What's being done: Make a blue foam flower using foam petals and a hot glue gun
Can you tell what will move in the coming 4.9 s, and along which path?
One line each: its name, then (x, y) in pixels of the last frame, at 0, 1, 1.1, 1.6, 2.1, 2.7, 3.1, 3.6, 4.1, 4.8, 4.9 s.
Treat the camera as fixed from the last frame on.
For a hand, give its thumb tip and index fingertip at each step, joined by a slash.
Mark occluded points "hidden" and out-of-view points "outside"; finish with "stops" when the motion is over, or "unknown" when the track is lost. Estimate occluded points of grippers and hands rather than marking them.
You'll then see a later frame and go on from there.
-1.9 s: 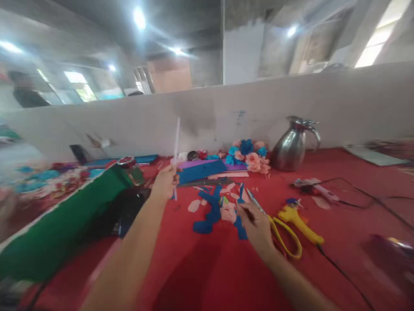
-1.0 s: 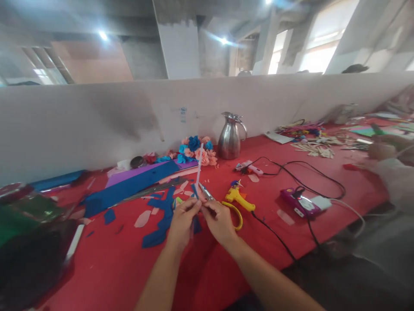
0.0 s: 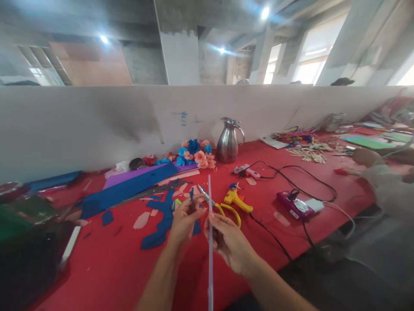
long translucent glue stick: (210, 242) (144, 210) (130, 223) (157, 240) (192, 247) (196, 244) (185, 245) (238, 247) (299, 225) (296, 218) (287, 212)
yellow hot glue gun: (236, 200) (230, 192) (228, 193) (225, 196) (223, 196) (223, 196) (223, 197) (222, 196) (227, 189) (230, 191) (231, 191)
thin rolled blue flower stem: (191, 197) (169, 227) (164, 233) (182, 254) (201, 267) (206, 267) (202, 256) (239, 246) (265, 243) (213, 211) (211, 208)
left hand: (207, 210)/(203, 197) (194, 201)/(195, 201) (188, 201)/(191, 202) (200, 211)/(203, 210) (210, 218)/(215, 217) (207, 217)/(213, 216) (208, 214)/(213, 214) (230, 209)/(237, 203) (245, 211)/(257, 201) (231, 206)/(231, 203) (232, 206)/(233, 204)
right hand: (208, 214)/(206, 226) (237, 200)/(233, 193) (234, 202)/(230, 194) (231, 204)/(227, 197) (229, 203)/(226, 198) (230, 203)/(227, 197) (230, 204)/(225, 199) (229, 204)/(224, 206) (236, 199)/(230, 200) (232, 198)/(228, 199) (231, 198)/(226, 199)

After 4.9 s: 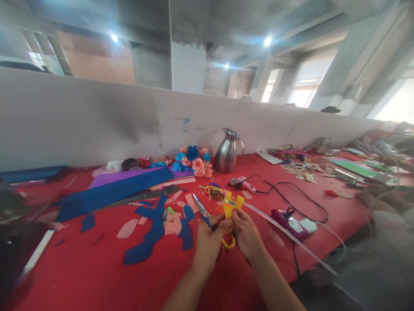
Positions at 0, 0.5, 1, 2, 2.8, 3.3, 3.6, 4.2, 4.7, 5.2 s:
long translucent glue stick: (288, 233) (278, 221) (306, 215) (260, 201) (260, 220) (263, 215) (259, 195) (267, 204) (265, 203) (269, 202)
yellow hot glue gun: (230, 205) (226, 204) (227, 205) (217, 200) (210, 196) (208, 201) (211, 213) (215, 230) (209, 233) (214, 231)
thin rolled blue flower stem: (207, 221) (204, 219) (205, 221) (200, 219) (167, 199) (163, 205) (163, 218) (183, 224) stops
left hand: (230, 221)/(230, 219) (230, 221)/(229, 227) (229, 222)/(226, 231) (225, 217)/(227, 219) (171, 206)/(167, 214) (168, 208)/(166, 215) (177, 219)/(174, 217) (189, 235)/(189, 230) stops
right hand: (230, 213)/(224, 213) (254, 209)/(250, 206) (252, 203)/(251, 216) (224, 203)/(221, 204) (203, 202)/(206, 213) (201, 208)/(201, 211) (208, 225)/(211, 227) (214, 240)/(216, 245) (209, 243)/(212, 246) (214, 241)/(225, 249)

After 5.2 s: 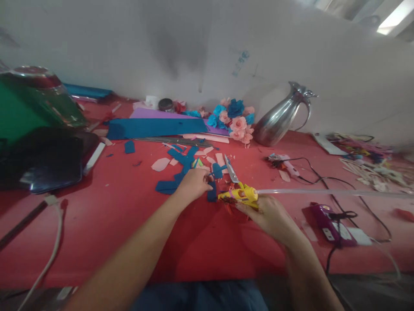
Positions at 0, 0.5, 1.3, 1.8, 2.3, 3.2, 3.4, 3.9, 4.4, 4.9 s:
long translucent glue stick: (330, 192) (298, 175) (293, 181) stops
yellow hot glue gun: (243, 195) (257, 177) (260, 182) stops
scissors with yellow and red handles: (236, 183) (236, 183) (236, 183) (237, 184) (228, 182) (200, 133) stops
thin rolled blue flower stem: (209, 179) (209, 171) (206, 159) (202, 155) (188, 148) (197, 156) (201, 157) (205, 150) (217, 160) (211, 161)
blue foam petal: (217, 171) (217, 171) (217, 171) (217, 171) (217, 171) (217, 171) (207, 184) (226, 168) (234, 162) (234, 163)
left hand: (210, 189)/(212, 185) (209, 185)/(209, 184) (212, 177)/(211, 173) (211, 172)/(207, 169) (200, 170)/(194, 168) (206, 175)/(201, 172) (208, 178)/(204, 172) (206, 158)/(206, 163) (216, 168)/(216, 164) (216, 170)/(213, 165)
right hand: (238, 203)/(247, 214) (255, 179)/(261, 192) (225, 177)/(220, 176) (240, 201)/(242, 193) (238, 194)/(231, 190) (207, 152)/(200, 153) (205, 183)/(204, 174) (228, 162)/(225, 164) (237, 157)/(234, 160) (239, 158)/(233, 161)

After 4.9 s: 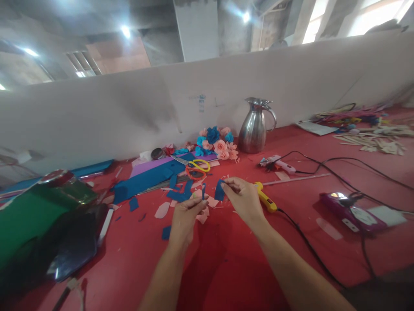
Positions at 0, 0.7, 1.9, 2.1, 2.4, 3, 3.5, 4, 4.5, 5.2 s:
thin rolled blue flower stem: (203, 194) (212, 194) (214, 195) (213, 195) (212, 194) (212, 194) (205, 190) (202, 189) stops
blue foam petal: (220, 190) (221, 188) (217, 193) (216, 193) (216, 194) (216, 195) (207, 188) stops
left hand: (209, 201)/(207, 196) (219, 206)/(217, 202) (222, 207)/(218, 204) (222, 207)/(218, 205) (219, 204)/(216, 202) (218, 204)/(215, 202) (211, 200)/(209, 202) (209, 200)/(205, 199) (201, 198)/(201, 206) (205, 195)/(206, 203)
right hand: (223, 184)/(221, 187) (225, 183)/(223, 186) (220, 187)/(217, 190) (220, 187)/(217, 189) (220, 188)/(216, 190) (218, 188)/(216, 191) (221, 200)/(215, 194) (208, 206)/(204, 212) (210, 206)/(203, 210) (210, 210)/(204, 214)

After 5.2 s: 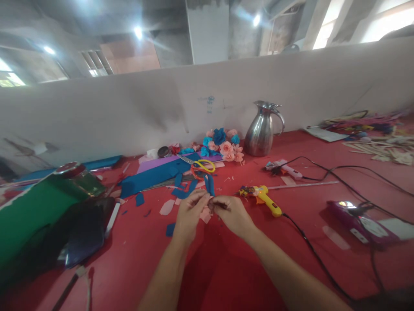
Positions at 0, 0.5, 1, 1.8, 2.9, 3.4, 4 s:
thin rolled blue flower stem: (209, 187) (208, 187) (207, 189) (204, 195) (205, 200) stops
blue foam petal: (211, 185) (210, 186) (207, 187) (204, 193) (208, 199) (209, 198) (209, 196)
left hand: (211, 195)/(211, 202) (211, 195)/(212, 202) (212, 200)/(208, 206) (212, 203)/(203, 207) (210, 202)/(204, 204) (209, 200)/(205, 201) (211, 200)/(206, 201)
right hand: (215, 209)/(209, 213) (209, 209)/(207, 213) (206, 212)/(206, 216) (206, 207)/(206, 213) (218, 204)/(210, 198) (217, 199)/(215, 202) (219, 200)/(216, 200)

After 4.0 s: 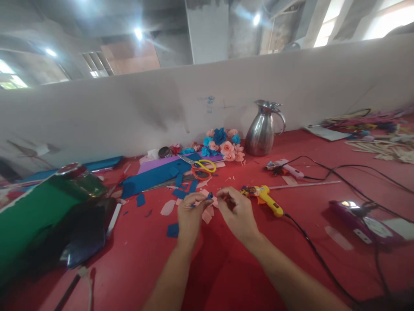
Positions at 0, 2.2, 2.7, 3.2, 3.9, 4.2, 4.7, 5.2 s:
thin rolled blue flower stem: (205, 200) (199, 195) (192, 205) (186, 191) (162, 191) (165, 193) (165, 192) (173, 192)
blue foam petal: (210, 196) (205, 190) (192, 211) (187, 185) (162, 189) (166, 189) (164, 189) (173, 188)
left hand: (211, 200)/(207, 202) (203, 194)/(204, 191) (193, 189)/(191, 188) (189, 190)/(188, 191) (167, 188)/(164, 190) (171, 196)/(166, 199) (172, 199)/(167, 201) (178, 199)/(176, 201)

